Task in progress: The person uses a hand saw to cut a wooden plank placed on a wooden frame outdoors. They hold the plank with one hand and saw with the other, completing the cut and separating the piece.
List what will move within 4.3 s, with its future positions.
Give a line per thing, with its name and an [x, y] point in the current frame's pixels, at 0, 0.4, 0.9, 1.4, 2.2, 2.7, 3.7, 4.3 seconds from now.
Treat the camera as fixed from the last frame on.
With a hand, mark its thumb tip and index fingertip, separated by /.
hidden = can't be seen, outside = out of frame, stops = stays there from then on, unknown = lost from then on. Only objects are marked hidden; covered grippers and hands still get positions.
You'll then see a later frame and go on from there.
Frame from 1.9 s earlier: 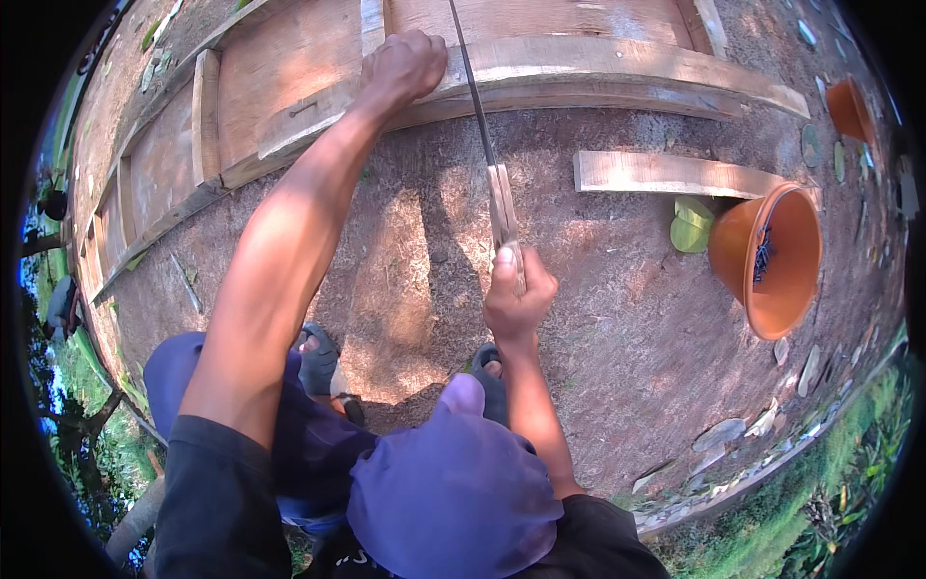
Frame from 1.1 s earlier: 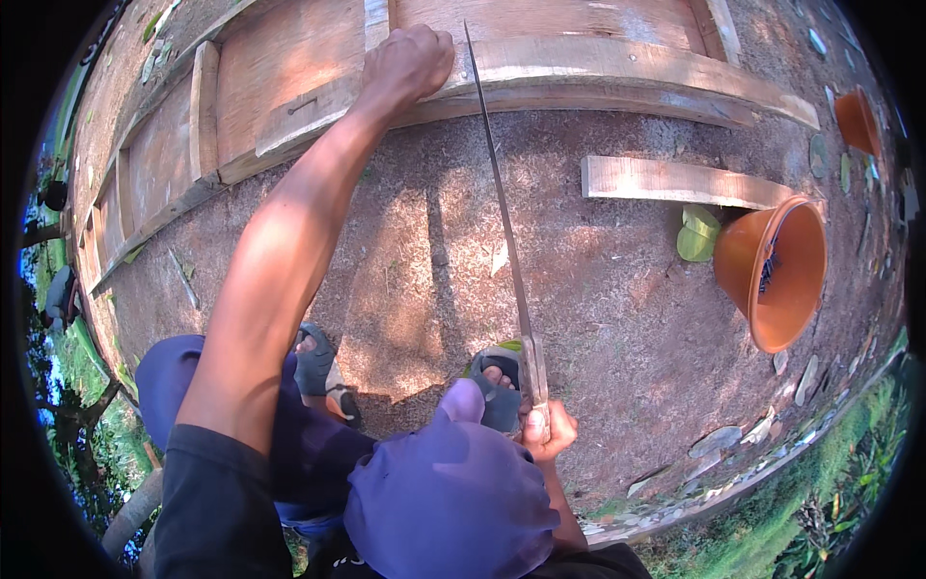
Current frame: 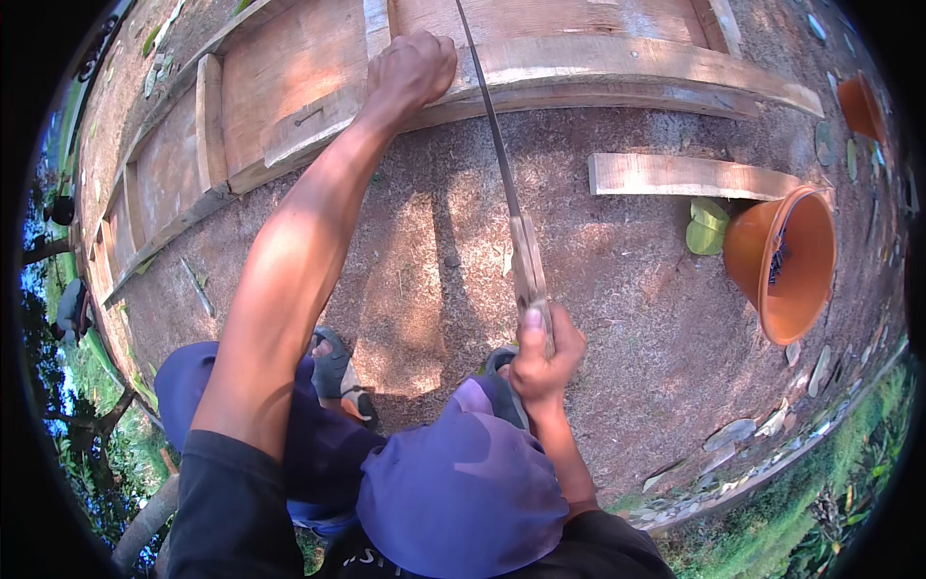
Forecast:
hand saw with wooden handle: [505, 168] [522, 236] [522, 232] [521, 233] [486, 72] [488, 74] [482, 59] [496, 135]
right hand: [528, 310]/[522, 317] [537, 358]/[531, 358] [536, 356]/[532, 355] [533, 363]/[529, 359] [515, 208]/[509, 223] [512, 201]/[510, 219] [508, 176]/[506, 196] [521, 267]/[518, 278]

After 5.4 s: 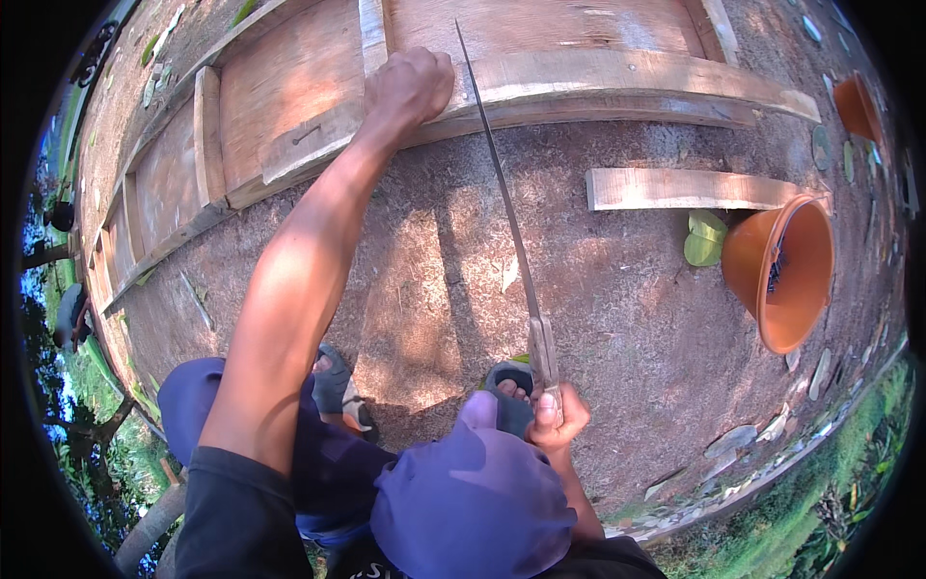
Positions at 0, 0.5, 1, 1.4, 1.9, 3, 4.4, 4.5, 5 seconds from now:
hand saw with wooden handle: [518, 249] [517, 256] [521, 260] [496, 180] [493, 169] [518, 259] [511, 207] [517, 258] [524, 263]
right hand: [537, 378]/[533, 378] [537, 378]/[531, 372] [540, 386]/[535, 385] [521, 314]/[518, 320] [523, 303]/[519, 314] [538, 383]/[534, 380] [530, 329]/[527, 335] [539, 367]/[535, 370] [538, 379]/[535, 377]

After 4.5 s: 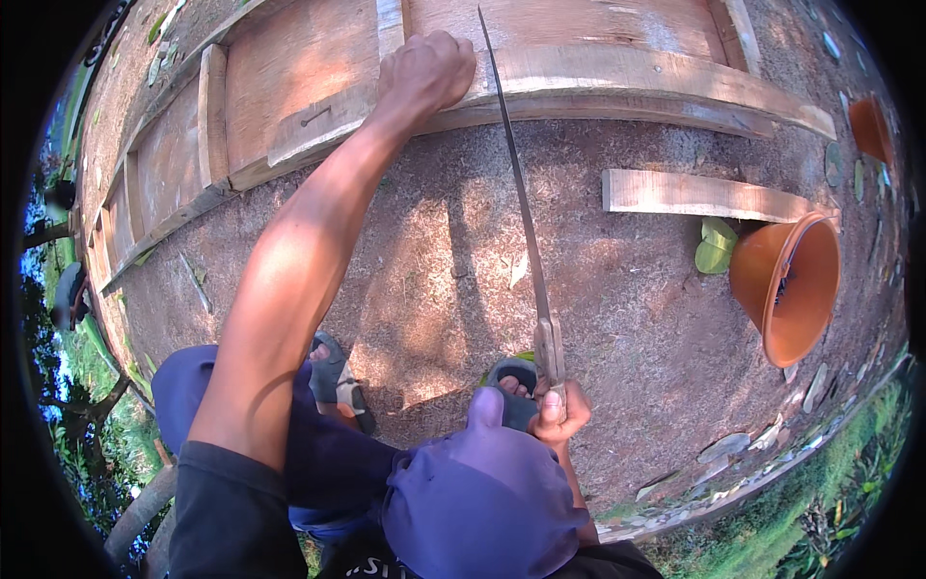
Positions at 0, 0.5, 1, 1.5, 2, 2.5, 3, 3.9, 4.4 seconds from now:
hand saw with wooden handle: [531, 249] [538, 254] [538, 243] [532, 237] [538, 243] [536, 236] [532, 241] [527, 233] [528, 222]

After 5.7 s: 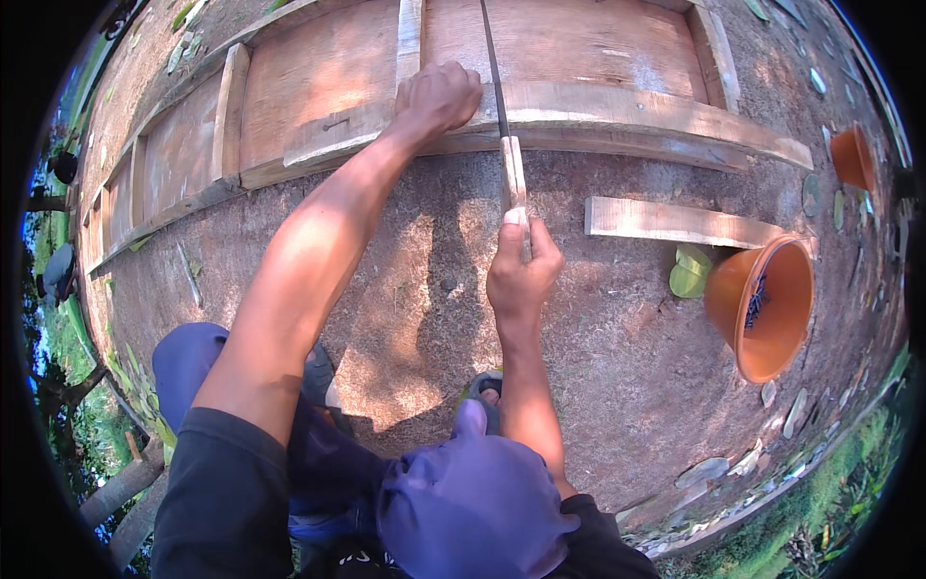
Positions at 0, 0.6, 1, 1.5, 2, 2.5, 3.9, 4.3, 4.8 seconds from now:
hand saw with wooden handle: [501, 106] [502, 150] [497, 108] [501, 107] [495, 104] [496, 104] [496, 106] [504, 177] [503, 177]
right hand: [516, 234]/[509, 251] [518, 279]/[513, 295] [510, 237]/[504, 254] [509, 239]/[504, 257] [513, 239]/[506, 256] [510, 236]/[505, 249] [526, 310]/[522, 324] stops

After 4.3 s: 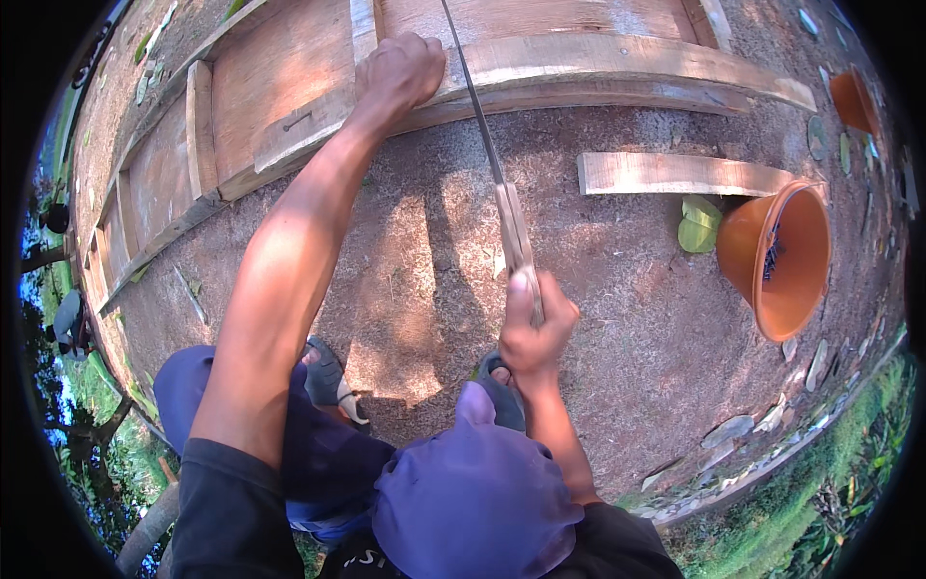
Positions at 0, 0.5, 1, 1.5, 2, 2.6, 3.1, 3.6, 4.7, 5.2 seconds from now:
hand saw with wooden handle: [488, 143] [487, 144] [482, 118] [481, 98] [483, 94] [473, 73] [478, 93] [478, 100] [504, 207] [507, 209]
right hand: [518, 285]/[515, 299] [524, 289]/[522, 301] [510, 268]/[509, 279] [509, 248]/[510, 266] [515, 239]/[511, 257] [499, 212]/[499, 227] [511, 237]/[512, 253] [504, 242]/[505, 256] [524, 332]/[523, 334] [529, 337]/[526, 337]

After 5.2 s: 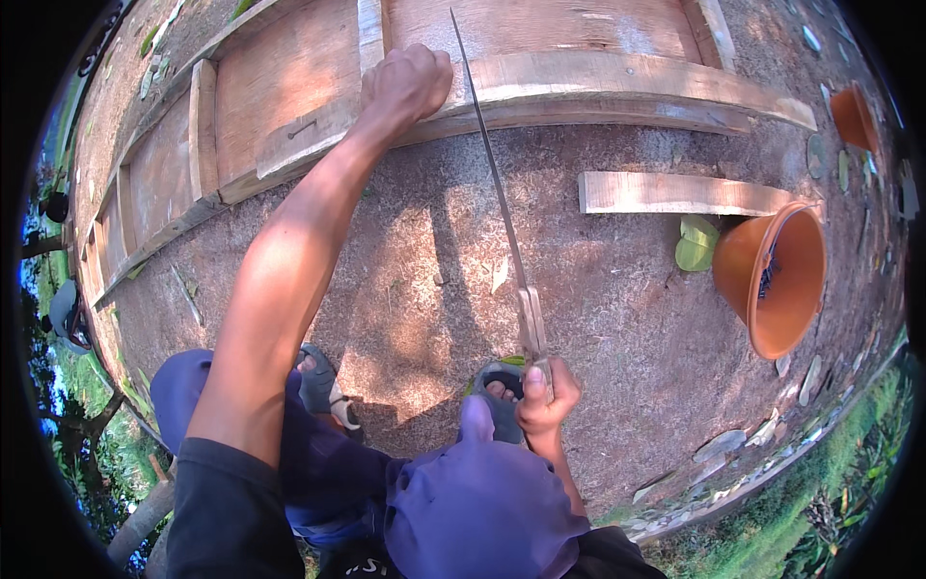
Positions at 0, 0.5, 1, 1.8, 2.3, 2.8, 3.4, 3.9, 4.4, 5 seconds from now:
hand saw with wooden handle: [509, 227] [505, 223] [507, 205] [483, 89] [481, 102] [475, 92] [484, 158] [493, 168] [494, 163] [515, 271]
left hand: [437, 48]/[425, 79] [436, 50]/[425, 80] [447, 46]/[429, 66] [442, 54]/[431, 83] [452, 59]/[433, 77] [436, 74]/[428, 78] [435, 66]/[421, 74] [439, 62]/[427, 82] stops
right hand: [526, 352]/[523, 353] [522, 347]/[522, 351] [530, 346]/[526, 352] [506, 229]/[504, 243] [503, 246]/[502, 261] [493, 231]/[493, 242] [509, 296]/[506, 302] [520, 302]/[514, 310] [517, 299]/[514, 307] [530, 386]/[525, 382]

